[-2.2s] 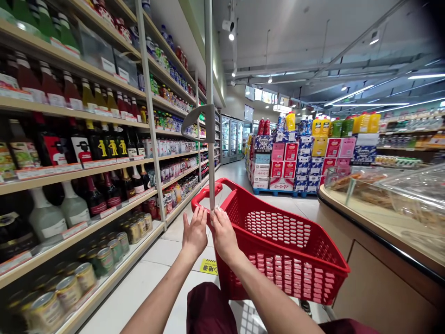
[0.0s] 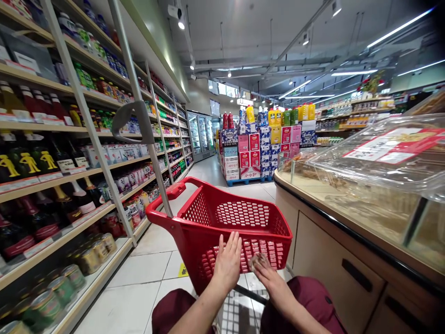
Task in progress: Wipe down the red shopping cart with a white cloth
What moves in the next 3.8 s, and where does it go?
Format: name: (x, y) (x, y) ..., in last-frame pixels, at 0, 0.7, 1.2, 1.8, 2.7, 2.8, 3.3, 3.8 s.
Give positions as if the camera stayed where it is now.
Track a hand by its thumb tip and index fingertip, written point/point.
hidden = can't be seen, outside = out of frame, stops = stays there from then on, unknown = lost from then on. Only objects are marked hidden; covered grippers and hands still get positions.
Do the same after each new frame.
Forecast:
white cloth: (258, 262) (277, 266) (245, 238) (225, 265) (172, 227) (176, 245) (213, 242) (246, 240)
left hand: (237, 260)/(241, 238) (251, 269)/(256, 246) (226, 267)/(233, 240) (207, 267)/(212, 242) (163, 264)/(166, 238) (161, 263)/(164, 237) (192, 260)/(195, 234) (228, 261)/(234, 238)
right hand: (265, 267)/(254, 257) (284, 271)/(270, 259) (255, 259)/(244, 247) (230, 267)/(216, 263) (180, 249)/(169, 242) (173, 259)/(164, 255) (224, 257)/(211, 248) (255, 258)/(243, 249)

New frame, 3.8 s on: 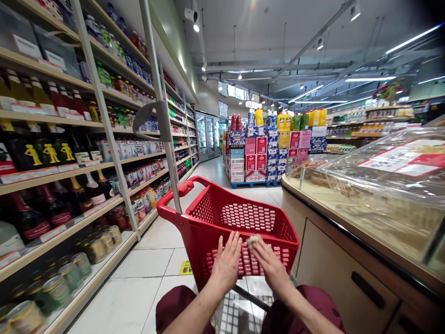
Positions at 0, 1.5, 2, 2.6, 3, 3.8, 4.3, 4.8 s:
white cloth: (253, 242) (263, 233) (263, 234) (264, 236) (279, 236) (266, 232) (265, 232) (294, 236)
left hand: (234, 262)/(242, 239) (219, 244)/(223, 224) (219, 246)/(224, 226) (221, 248)/(224, 227) (222, 248)/(224, 228) (226, 251)/(229, 230) stops
right hand: (262, 261)/(249, 250) (270, 249)/(257, 232) (267, 246)/(255, 233) (276, 236)/(270, 225) (284, 248)/(274, 231) (280, 244)/(268, 229) (277, 245)/(266, 229) (292, 246)/(283, 229)

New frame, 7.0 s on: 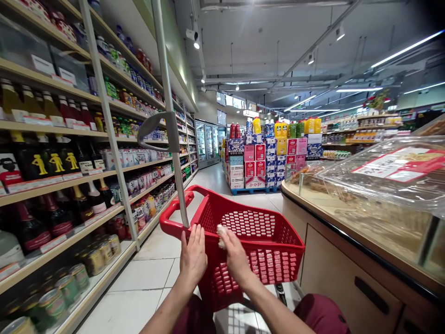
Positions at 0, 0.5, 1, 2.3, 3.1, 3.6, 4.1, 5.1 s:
white cloth: (222, 234) (242, 229) (278, 227) (264, 270) (235, 253) (220, 241) (193, 263) (247, 256)
left hand: (202, 250)/(204, 228) (216, 252)/(217, 230) (242, 248)/(242, 228) (242, 282)/(249, 255) (222, 275)/(223, 250) (202, 273)/(205, 247) (184, 274)/(183, 248) (234, 267)/(237, 243)
right hand: (233, 248)/(222, 230) (249, 241)/(243, 227) (282, 240)/(276, 229) (270, 269)/(259, 261) (241, 264)/(232, 255) (226, 260)/(217, 254) (194, 261)/(188, 259) (256, 267)/(245, 257)

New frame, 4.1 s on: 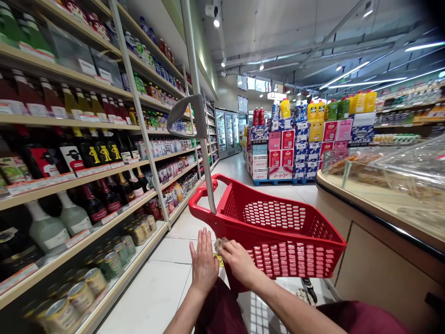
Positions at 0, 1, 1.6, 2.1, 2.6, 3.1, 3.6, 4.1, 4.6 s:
white cloth: (220, 245) (276, 244) (310, 233) (335, 243) (305, 226) (297, 223) (286, 221) (282, 220) (288, 221)
left hand: (212, 253)/(210, 230) (262, 254)/(265, 231) (287, 261)/(292, 239) (270, 248)/(275, 227) (269, 247)/(274, 227) (270, 247)/(274, 227) (270, 248)/(274, 227) (271, 249)/(274, 228) (257, 244)/(258, 222)
right hand: (221, 243)/(215, 240) (286, 256)/(274, 245) (320, 257)/(309, 243) (342, 259)/(328, 247) (318, 237)/(302, 223) (314, 240)/(297, 221) (299, 238)/(287, 220) (292, 230)/(281, 220) (296, 233)/(288, 220)

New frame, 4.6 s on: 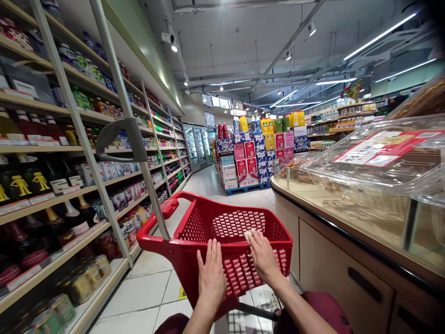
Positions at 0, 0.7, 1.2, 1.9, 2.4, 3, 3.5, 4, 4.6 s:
white cloth: (249, 236) (265, 235) (252, 237) (201, 240) (199, 240) (204, 253) (227, 259) (234, 265) (244, 261)
left hand: (219, 270)/(220, 244) (220, 271)/(221, 245) (209, 265)/(208, 242) (188, 265)/(188, 243) (173, 271)/(164, 250) (182, 274)/(174, 253) (226, 272)/(225, 256) (250, 291)/(252, 281) (233, 288)/(243, 263)
right hand: (255, 246)/(249, 235) (267, 246)/(262, 234) (253, 250)/(247, 237) (210, 256)/(201, 239) (208, 255)/(198, 241) (216, 271)/(204, 262) (240, 275)/(228, 262) (241, 282)/(234, 261) (254, 278)/(243, 269)

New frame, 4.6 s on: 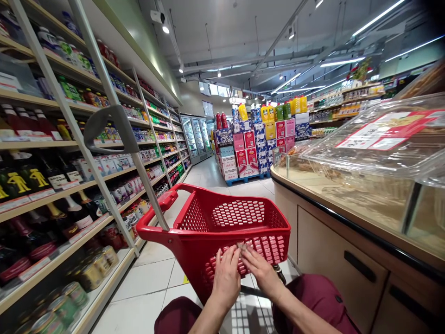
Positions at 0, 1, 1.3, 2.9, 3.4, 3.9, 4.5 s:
white cloth: (242, 249) (267, 218) (273, 227) hidden hidden (296, 275) outside
left hand: (232, 273)/(241, 250) (256, 241)/(258, 224) unknown
right hand: (252, 264)/(241, 255) (271, 238)/(265, 229) (276, 242)/(271, 230) unknown

